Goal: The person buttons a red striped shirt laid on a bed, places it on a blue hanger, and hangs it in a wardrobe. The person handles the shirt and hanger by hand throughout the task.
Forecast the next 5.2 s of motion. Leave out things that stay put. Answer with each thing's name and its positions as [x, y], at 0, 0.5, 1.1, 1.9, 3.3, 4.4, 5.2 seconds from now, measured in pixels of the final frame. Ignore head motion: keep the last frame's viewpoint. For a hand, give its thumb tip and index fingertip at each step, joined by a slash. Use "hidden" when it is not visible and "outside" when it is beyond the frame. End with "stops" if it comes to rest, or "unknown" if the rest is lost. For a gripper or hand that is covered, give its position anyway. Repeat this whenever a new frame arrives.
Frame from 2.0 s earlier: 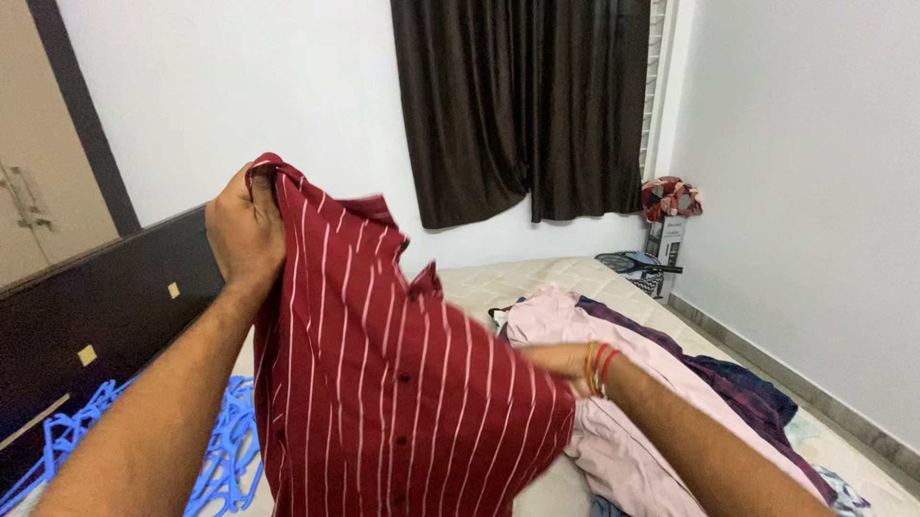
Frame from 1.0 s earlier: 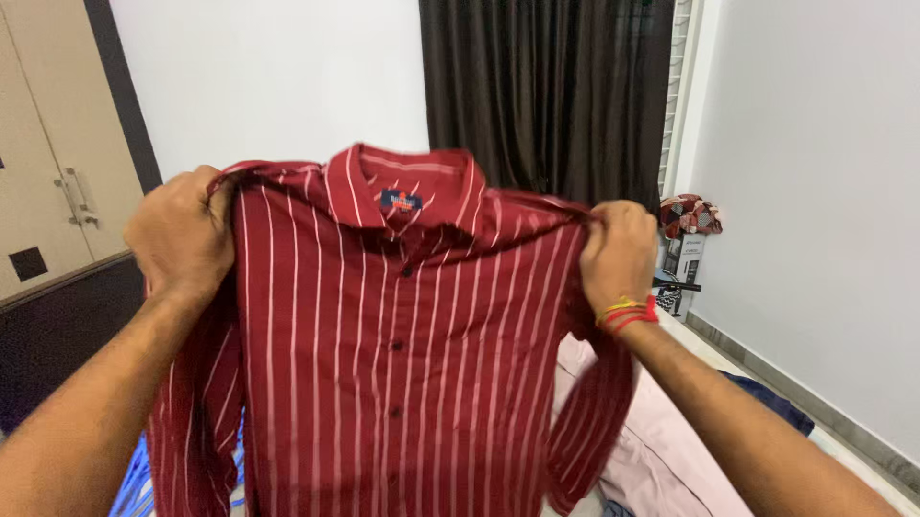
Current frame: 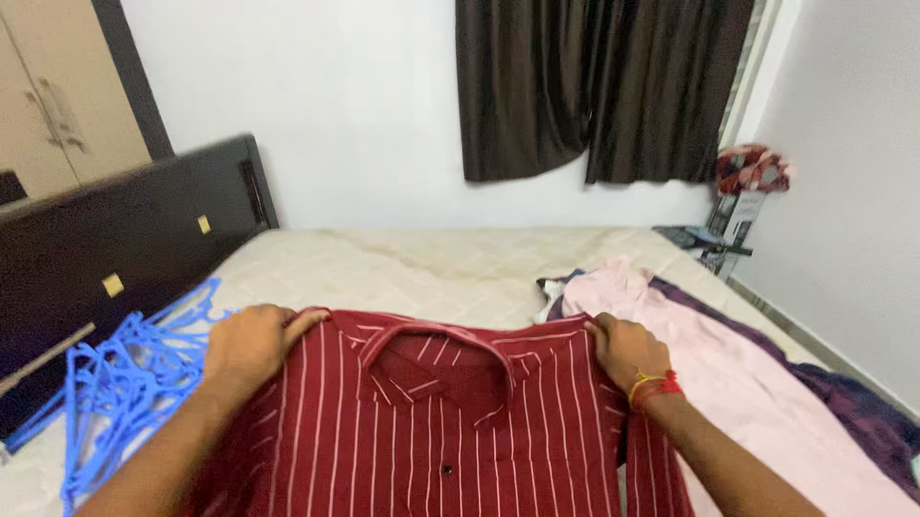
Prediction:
left hand: [325, 323]/[294, 340] [359, 358]/[339, 358] [418, 387]/[411, 409] [442, 400]/[442, 401] [441, 396]/[443, 395] [442, 397]/[434, 378] [399, 387]/[398, 381]
right hand: [588, 324]/[598, 327] [543, 349]/[551, 348] [480, 388]/[486, 400] [449, 404]/[451, 399] [445, 403]/[448, 398] [447, 403]/[445, 397] [496, 377]/[501, 380]

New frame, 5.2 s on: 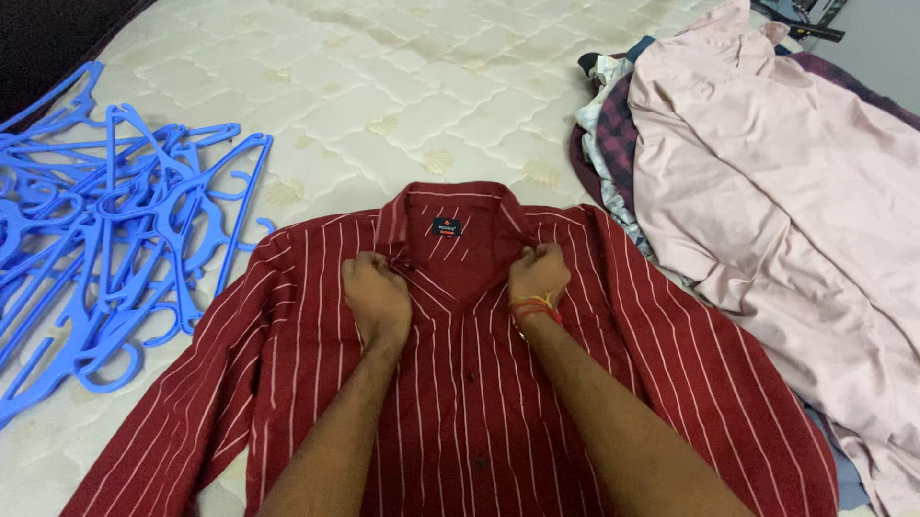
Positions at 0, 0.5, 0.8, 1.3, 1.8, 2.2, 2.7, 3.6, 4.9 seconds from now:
red striped shirt: [463, 373] [466, 388] [468, 391] [468, 390] [467, 391] [466, 393] [467, 393] [469, 418] [473, 411]
left hand: [384, 271]/[381, 261] [442, 297]/[438, 309] [451, 328]/[452, 328] [451, 332]/[461, 334] [449, 335]/[459, 335] [449, 338]/[457, 331] [410, 315]/[405, 319] [461, 378]/[458, 388] [454, 388]/[466, 388]
right hand: [524, 247]/[530, 250] [517, 262]/[519, 261] [475, 329]/[468, 327] [469, 335]/[466, 336] [468, 337]/[469, 338] [465, 336]/[460, 335] [493, 297]/[506, 300] [482, 383]/[474, 383] [476, 388]/[476, 389]

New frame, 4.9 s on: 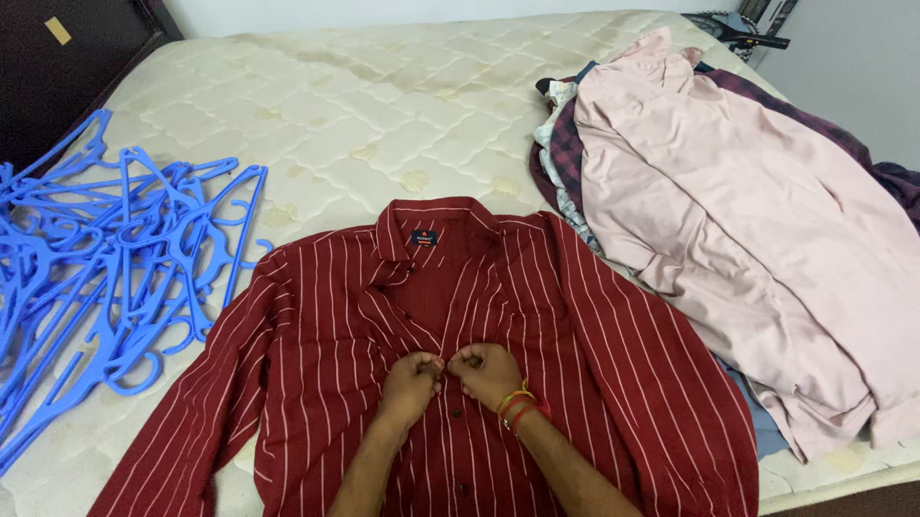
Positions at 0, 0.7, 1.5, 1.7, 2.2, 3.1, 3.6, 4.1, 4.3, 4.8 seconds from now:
left hand: [434, 366]/[445, 367] [438, 365]/[443, 358] [430, 360]/[425, 335] [407, 351]/[393, 345] [352, 338]/[346, 326] [441, 379]/[451, 384] [443, 385]/[446, 383] [442, 381]/[452, 385] [443, 375]/[450, 376] [450, 375]/[457, 378]
right hand: [453, 365]/[453, 367] [452, 360]/[450, 362] [466, 346]/[465, 344] [490, 335]/[519, 317] [527, 294]/[536, 291] [461, 384]/[456, 383] [460, 390]/[458, 388] [460, 383]/[456, 382] [459, 381]/[457, 380] [465, 382]/[467, 382]

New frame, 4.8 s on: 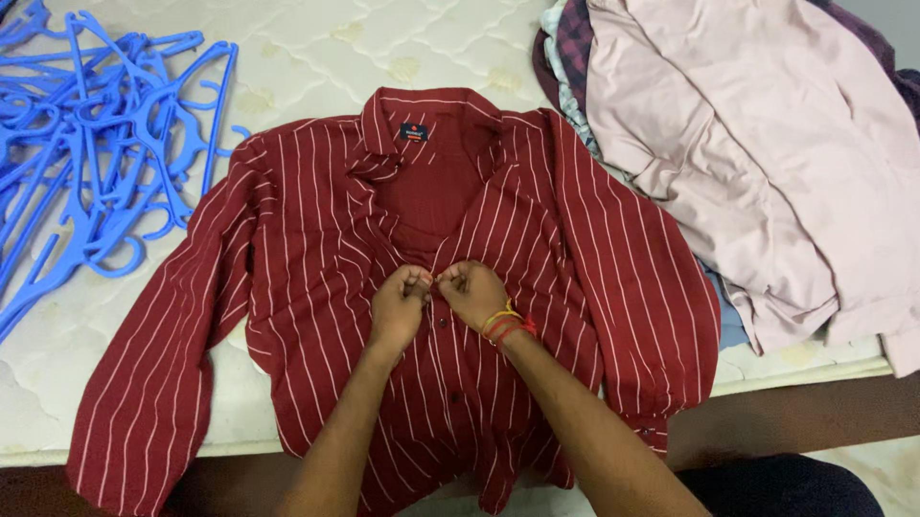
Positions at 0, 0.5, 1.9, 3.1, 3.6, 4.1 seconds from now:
left hand: [428, 276]/[435, 278] [424, 278]/[432, 278] [333, 243]/[305, 209] [425, 292]/[434, 296] [430, 296]/[434, 298] [431, 297]/[434, 301]
right hand: [442, 283]/[445, 284] [439, 278]/[441, 278] [576, 214]/[585, 200] [441, 304]/[446, 301] stops

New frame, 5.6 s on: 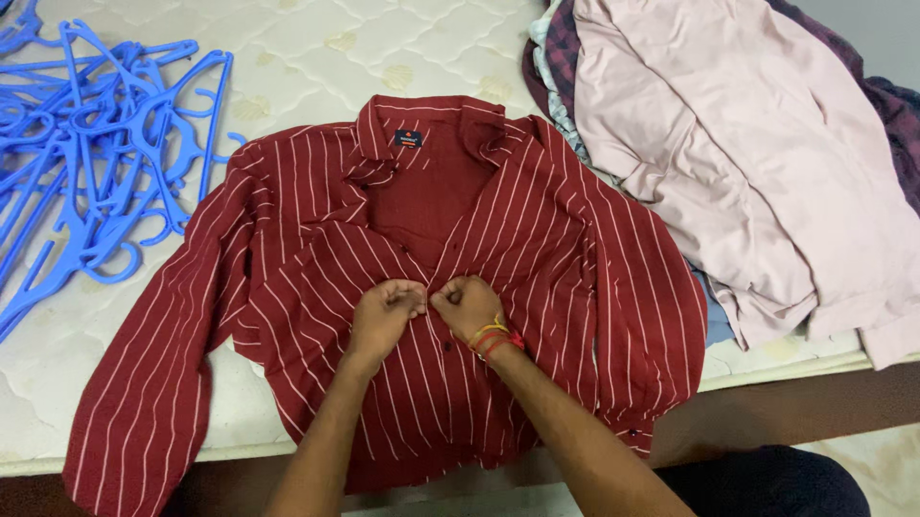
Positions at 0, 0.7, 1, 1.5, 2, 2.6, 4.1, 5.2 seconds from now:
red striped shirt: [431, 290] [430, 291] [433, 292] [432, 297] [427, 284] [431, 276] [429, 272] [428, 282]
left hand: [417, 291]/[426, 291] [421, 292]/[431, 295] [420, 294]/[427, 291] [322, 308]/[317, 310] [294, 294]/[262, 278] [420, 301]/[422, 298] [416, 312]/[422, 307] [352, 352]/[359, 301]
right hand: [434, 298]/[443, 304] [431, 300]/[441, 303] [436, 300]/[436, 298] [536, 266]/[544, 267] [563, 251]/[569, 233] [445, 298]/[439, 293] [433, 310]/[434, 307] [509, 321]/[513, 302]

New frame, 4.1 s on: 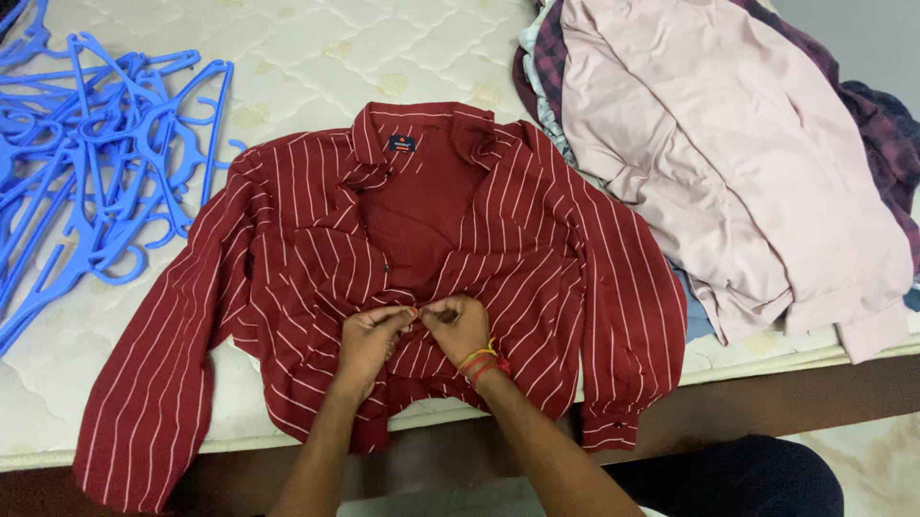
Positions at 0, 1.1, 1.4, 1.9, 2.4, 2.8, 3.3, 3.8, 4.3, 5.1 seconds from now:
red striped shirt: [421, 276] [421, 289] [425, 297] [416, 303] [394, 288] stops
blue plastic hanger: [188, 126] [188, 126] [188, 126] [188, 126] [188, 126] [188, 126] [188, 126] [192, 140] [135, 122] outside
left hand: [408, 315]/[413, 310] [346, 353]/[352, 304] [281, 379]/[302, 320] [272, 368]/[274, 328] [182, 358]/[191, 341] [92, 308]/[105, 299] [163, 281]/[169, 278] [185, 287]/[179, 266] [159, 288]/[162, 273] [20, 175]/[68, 193]
right hand: [424, 313]/[426, 310] [498, 321]/[501, 303] [586, 313]/[592, 272] [568, 320]/[581, 302] [511, 283]/[511, 268] [354, 237]/[346, 221] [189, 230]/[173, 219] [161, 256]/[143, 220] [85, 160]/[33, 128] outside

